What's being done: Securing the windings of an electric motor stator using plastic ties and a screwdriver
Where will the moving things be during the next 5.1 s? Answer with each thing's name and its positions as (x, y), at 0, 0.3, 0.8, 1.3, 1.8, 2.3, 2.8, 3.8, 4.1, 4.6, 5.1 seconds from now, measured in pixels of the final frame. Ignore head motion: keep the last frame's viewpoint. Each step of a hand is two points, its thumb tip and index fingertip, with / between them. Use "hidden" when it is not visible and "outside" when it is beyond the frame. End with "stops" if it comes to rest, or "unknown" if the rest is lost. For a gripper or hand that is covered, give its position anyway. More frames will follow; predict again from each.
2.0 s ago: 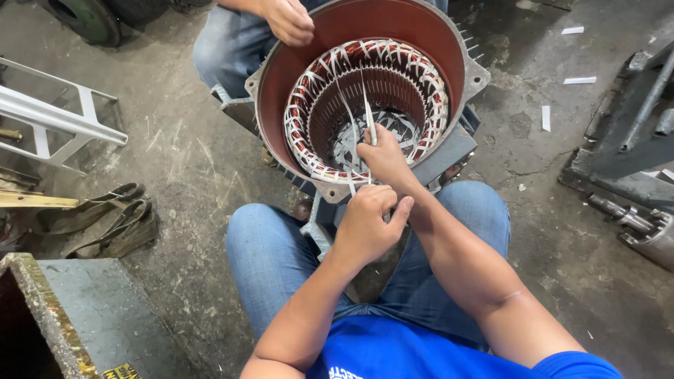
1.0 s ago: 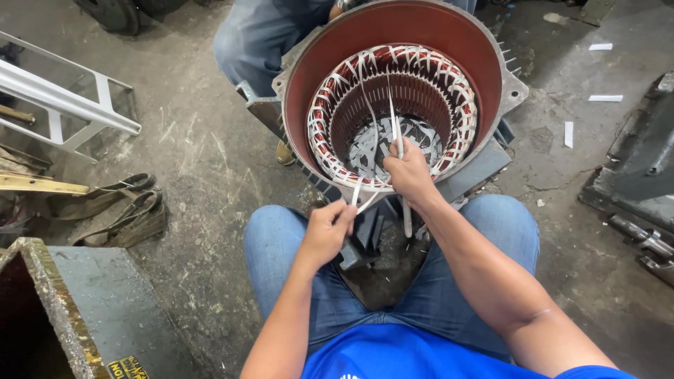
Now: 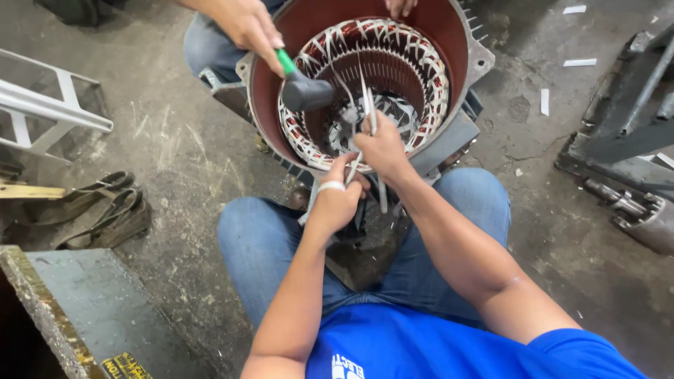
white lacing tape: (353, 171) (362, 168) (347, 146) (351, 138) (365, 158) (373, 171) (377, 174) (333, 240) (335, 223) stops
flat pointed gray tool: (377, 151) (376, 155) (380, 136) (385, 137) (389, 138) (385, 150) (387, 139) (395, 160) stops
left hand: (358, 184)/(360, 156) (370, 172)/(371, 194) (387, 182)/(383, 189) (400, 156)/(407, 164) (394, 186)/(395, 194) (389, 187)/(390, 195) (396, 185)/(395, 186) (304, 184)/(313, 159) (363, 143)/(360, 146) (363, 153)/(356, 160) (362, 156)/(360, 161)
right hand: (361, 143)/(367, 136) (359, 147)/(365, 141) (372, 150)/(371, 137) (406, 143)/(390, 135) (381, 152)/(382, 141) (375, 158)/(378, 150) (378, 152)/(380, 143) (378, 151)/(384, 138) stops

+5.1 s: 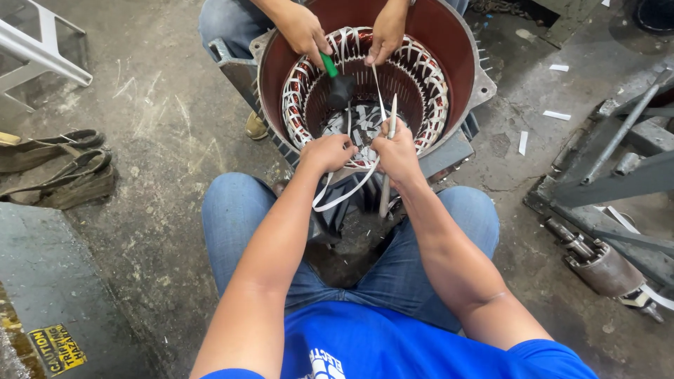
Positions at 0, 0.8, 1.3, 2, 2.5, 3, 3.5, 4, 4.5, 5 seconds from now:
white lacing tape: (319, 208) (272, 76) (228, 124) (204, 113) (204, 126) (109, 96) (274, 48) (272, 59) (373, 77) (376, 126)
flat pointed gray tool: (389, 156) (509, 175) (443, 172) (443, 172) (446, 179) (445, 184) (446, 182) (467, 196) (468, 183) (403, 133)
left hand: (354, 148)/(350, 154) (292, 82)/(297, 90) (239, 130)/(243, 123) (209, 118)/(199, 104) (202, 137)/(196, 128) (97, 112)/(96, 111) (348, 77)/(363, 73) (341, 76)/(357, 59) (393, 128)/(391, 117) (409, 200)/(394, 185)
right hand: (374, 144)/(383, 132) (482, 170)/(497, 159) (421, 172)/(437, 158) (423, 173)/(439, 159) (426, 179)/(438, 163) (423, 181)/(437, 172) (420, 176)/(433, 169) (434, 189)/(443, 179) (437, 186)/(443, 170) (381, 103)/(380, 110)

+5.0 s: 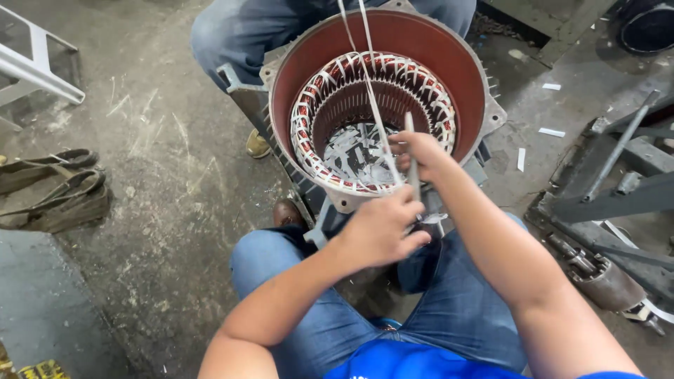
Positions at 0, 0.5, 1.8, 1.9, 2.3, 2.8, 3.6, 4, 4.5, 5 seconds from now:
white lacing tape: (390, 160) (336, 168) (365, 172) (363, 170) (384, 147) (394, 110) (380, 135) (379, 133) (378, 136) (369, 125)
flat pointed gray tool: (413, 163) (414, 165) (407, 207) (408, 204) (415, 177) (432, 166) (412, 176) (413, 173) (411, 175) (421, 169)
left hand: (430, 238)/(414, 222) (350, 189)/(342, 201) (356, 95)/(364, 96) (357, 93)/(363, 93) (359, 100)/(360, 102) (390, 170)/(403, 178) (366, 100)/(372, 106) (365, 87)/(361, 89) (369, 86)/(363, 83) (359, 106)/(370, 111)
right hand: (391, 135)/(389, 140) (403, 137)/(408, 137) (386, 219)/(385, 219) (378, 212)/(386, 217) (388, 158)/(387, 165) (412, 137)/(409, 144) (392, 147)/(394, 147) (393, 147)/(398, 149) (390, 146)/(397, 148) (413, 135)/(409, 129)

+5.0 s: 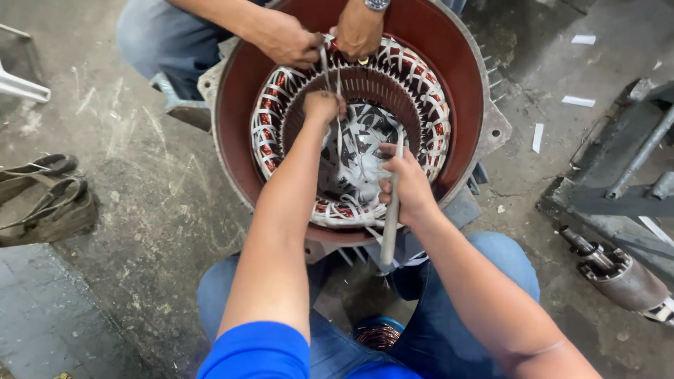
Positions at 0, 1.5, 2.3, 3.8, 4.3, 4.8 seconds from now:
white lacing tape: (340, 132) (321, 163) (257, 198) (275, 211) (297, 207) (335, 182)
flat pointed gray tool: (394, 200) (355, 201) (345, 216) (364, 243) (358, 236) (367, 233)
left hand: (334, 98)/(346, 103) (357, 232)/(345, 245) (322, 240)/(311, 256) (342, 308)/(318, 325) (367, 309)/(346, 330) (399, 315)/(368, 329)
right hand: (383, 161)/(381, 147) (326, 184)/(332, 190) (300, 199)/(310, 192) (333, 221)/(334, 207) (312, 217)/(328, 207) (317, 205)/(336, 205)

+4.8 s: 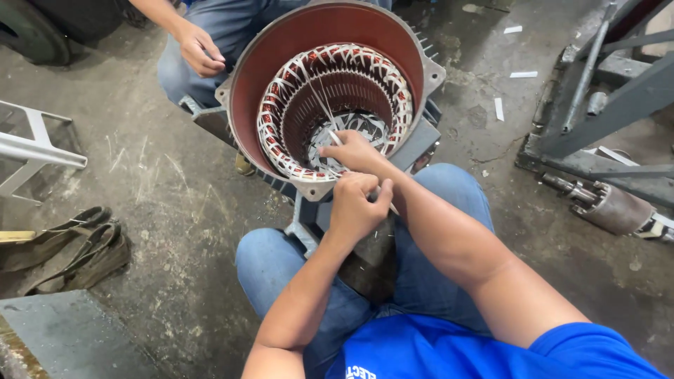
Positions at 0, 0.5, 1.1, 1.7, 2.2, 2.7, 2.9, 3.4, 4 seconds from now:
white lacing tape: (326, 114) (292, 143) (292, 154) (299, 159) (320, 194) (325, 192) (326, 192) (312, 165) (313, 167)
flat pointed gray tool: (363, 172) (350, 164) (346, 157) (338, 164) (337, 162) (354, 179) (357, 178) (341, 173) (341, 171)
left hand: (389, 182)/(370, 203) (355, 186)/(344, 207) (362, 184)/(355, 201) (359, 190)/(349, 209) (364, 199)/(352, 216) (362, 201)/(356, 217) (361, 202)/(352, 218) (364, 201)/(345, 219) (364, 200)/(346, 218)
right hand: (320, 154)/(334, 155) (323, 159)/(330, 152) (325, 148)/(332, 149) (321, 154)/(323, 153) (318, 157)/(325, 155) (342, 167)/(345, 174) (350, 166)/(353, 174) (318, 159)/(326, 154) (320, 157)/(325, 152)

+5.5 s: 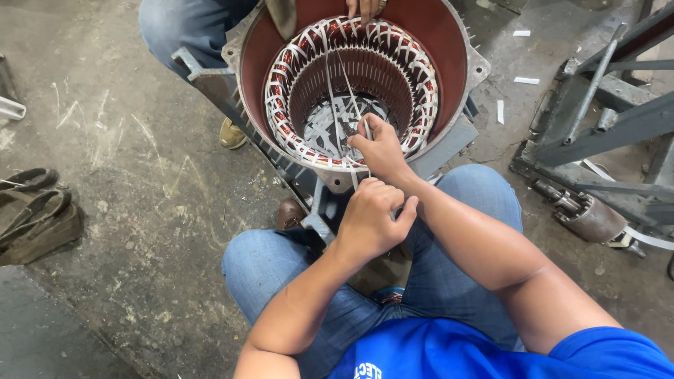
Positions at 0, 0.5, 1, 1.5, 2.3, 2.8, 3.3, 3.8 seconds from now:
right hand: (352, 142)/(361, 139) (352, 143)/(360, 139) (350, 144)/(356, 139) (345, 146)/(347, 145) (345, 151)/(357, 151) (351, 151)/(359, 149) (356, 157)/(358, 152) (366, 154)/(369, 149)

